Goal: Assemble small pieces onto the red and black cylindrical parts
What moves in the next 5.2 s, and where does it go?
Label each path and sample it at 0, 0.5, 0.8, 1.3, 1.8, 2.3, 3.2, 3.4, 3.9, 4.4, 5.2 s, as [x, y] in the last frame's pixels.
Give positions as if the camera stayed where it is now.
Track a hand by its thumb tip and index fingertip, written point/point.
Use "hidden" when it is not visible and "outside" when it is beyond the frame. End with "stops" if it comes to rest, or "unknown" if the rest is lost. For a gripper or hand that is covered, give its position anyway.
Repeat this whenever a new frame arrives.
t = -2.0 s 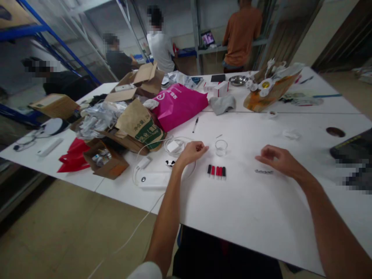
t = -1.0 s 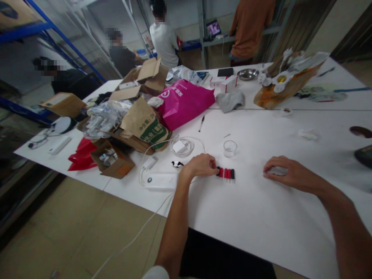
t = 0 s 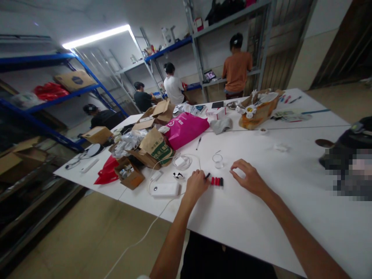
black cylindrical plug: [208, 176] [210, 165] [219, 165] [216, 167] [218, 170] [219, 171] stops
left hand: [207, 180]/[205, 180] [209, 169]/[209, 169] [216, 169]/[215, 167] [212, 170]/[212, 168] [213, 172]/[214, 171] stops
right hand: [232, 172]/[232, 172] [228, 174]/[226, 174] [227, 172]/[225, 170] [226, 171]/[227, 169] [224, 173]/[224, 170] [224, 173]/[223, 171] [224, 174]/[224, 172] [224, 173]/[224, 172] [224, 173]/[225, 174] [223, 174]/[225, 174] [223, 174]/[225, 178]

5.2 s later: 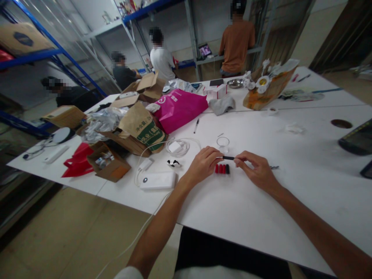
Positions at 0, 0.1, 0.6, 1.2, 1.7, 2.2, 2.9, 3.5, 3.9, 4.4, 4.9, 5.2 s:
black cylindrical plug: [229, 158] [229, 157] [237, 150] [219, 148] [219, 146] [219, 146] [219, 146] [219, 146] [219, 146] [219, 146] [219, 146] hidden
red cylindrical plug: [217, 168] [217, 168] hidden hidden [210, 167] [216, 155] [206, 143] [202, 145] [202, 144] [203, 146] [205, 146] [210, 145]
small metal piece: [235, 158] [234, 158] [244, 149] hidden hidden hidden hidden hidden hidden hidden hidden hidden
left hand: [222, 159]/[224, 158] [222, 160]/[224, 158] [222, 167]/[214, 165] [215, 169]/[212, 168] [218, 172]/[212, 170] [216, 153]/[217, 156] [205, 142]/[209, 142] [203, 143]/[209, 143] [203, 144]/[208, 143] [204, 144]/[209, 144] [205, 144]/[210, 144] [213, 149]/[215, 145]
right hand: [234, 160]/[236, 165] [234, 159]/[236, 164] [243, 154]/[243, 151] [220, 144]/[222, 144] [221, 143]/[220, 141] [252, 166]/[255, 158] [254, 160]/[256, 160] [226, 178]/[224, 165] [218, 176]/[218, 164] [223, 180]/[222, 167] [224, 181]/[224, 164] [245, 153]/[238, 148]

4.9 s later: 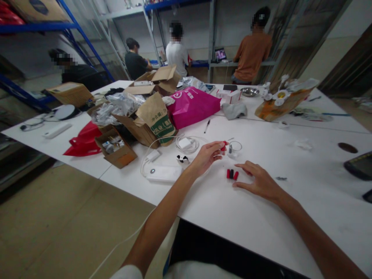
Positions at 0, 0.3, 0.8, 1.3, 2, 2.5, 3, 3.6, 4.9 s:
red cylindrical plug: [224, 146] [228, 146] [237, 155] [236, 152] [233, 151] [235, 153] [236, 154] [236, 156] [234, 157]
black cylindrical plug: [232, 174] [232, 174] [232, 174] [232, 174] [232, 173] [247, 173] [244, 177] [244, 177] [236, 170]
small metal piece: hidden hidden [261, 152] [254, 160] hidden hidden hidden hidden hidden
left hand: [225, 145]/[228, 146] [232, 150]/[232, 147] [239, 159]/[239, 155] [238, 155]/[237, 153] [236, 155]/[235, 152] [236, 155]/[236, 153] [237, 156]/[236, 155] [237, 158]/[237, 157] [234, 160]/[235, 159]
right hand: [233, 183]/[234, 167] [262, 159]/[253, 154] [265, 162]/[268, 153] [256, 163]/[252, 161] [229, 179]/[232, 170] [242, 179]/[244, 171] [235, 183]/[239, 173] [235, 179]/[239, 172] [237, 178]/[235, 168]

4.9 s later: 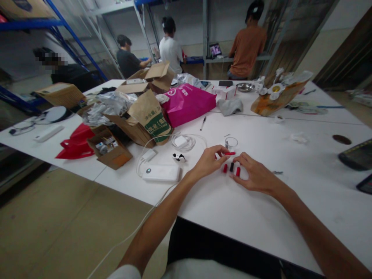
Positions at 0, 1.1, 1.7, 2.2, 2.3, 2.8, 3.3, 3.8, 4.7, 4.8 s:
red cylindrical plug: [230, 153] [234, 154] [238, 159] [238, 159] [239, 159] [239, 158] [239, 159] [239, 159] [228, 141] [226, 140]
red cylindrical plug: [238, 171] [231, 168] stops
black cylindrical plug: [232, 167] [241, 172] stops
left hand: [230, 156]/[231, 155] [234, 157]/[234, 154] [237, 161]/[238, 158] [239, 161]/[238, 159] [239, 161]/[239, 159] [239, 161]/[238, 158] [239, 161]/[238, 158] [238, 162]/[239, 159] [220, 144]/[221, 146] [220, 145]/[222, 146]
right hand: [233, 175]/[232, 164] [251, 161]/[249, 156] [245, 164]/[244, 160] [244, 164]/[243, 161] [245, 163]/[243, 162] [247, 162]/[246, 164] [247, 162]/[246, 166] [247, 162]/[246, 165] [228, 139]/[230, 139] [226, 139]/[228, 139]

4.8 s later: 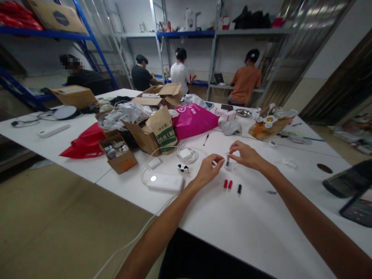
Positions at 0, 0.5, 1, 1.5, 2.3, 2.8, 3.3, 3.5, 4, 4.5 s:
red cylindrical plug: [226, 184] [226, 184] [226, 184] [225, 182] [231, 164] [233, 164] [242, 178] [245, 181] stops
small metal piece: hidden hidden hidden [271, 176] [269, 176] [268, 175] [253, 180] [252, 182] stops
left hand: [225, 161]/[225, 162] [228, 163]/[227, 165] [228, 175]/[222, 177] [229, 186]/[224, 186] [235, 165]/[232, 168] [236, 165]/[233, 167] [246, 180]/[241, 178] [248, 182]/[243, 180] [248, 184]/[244, 181] [249, 185]/[246, 182]
right hand: [229, 156]/[231, 156] [267, 180]/[268, 176] [269, 191]/[271, 192] [274, 178]/[272, 177] [271, 178]/[270, 175] [271, 179]/[268, 175] [257, 187]/[254, 184] [253, 187]/[252, 185] stops

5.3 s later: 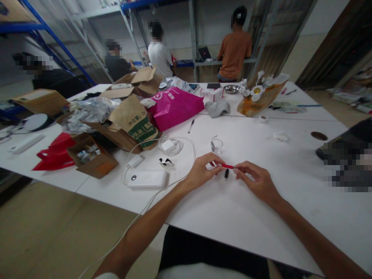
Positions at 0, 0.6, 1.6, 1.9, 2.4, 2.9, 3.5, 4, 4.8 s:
red cylindrical plug: [228, 167] [228, 166] [229, 168] [230, 169] [242, 157] [226, 143] hidden hidden hidden
red cylindrical plug: [217, 171] [217, 171] [217, 171] [217, 171] [217, 171] [216, 170] [213, 160] [216, 148] [218, 151]
small metal piece: [235, 168] [236, 168] [236, 170] [237, 169] [250, 158] hidden hidden hidden hidden
left hand: [226, 169]/[225, 166] [227, 169]/[225, 166] [229, 172]/[227, 168] [229, 171]/[226, 168] [220, 162]/[220, 162] [219, 174]/[213, 172] [216, 165]/[214, 166] [217, 152]/[215, 154] [218, 155]/[216, 153]
right hand: [235, 172]/[234, 171] [235, 172]/[235, 171] [237, 171]/[238, 177] [238, 168]/[239, 177] [250, 162]/[249, 160] [231, 143]/[232, 144] [225, 134]/[230, 138] [261, 172]/[263, 166] [239, 154]/[239, 152]

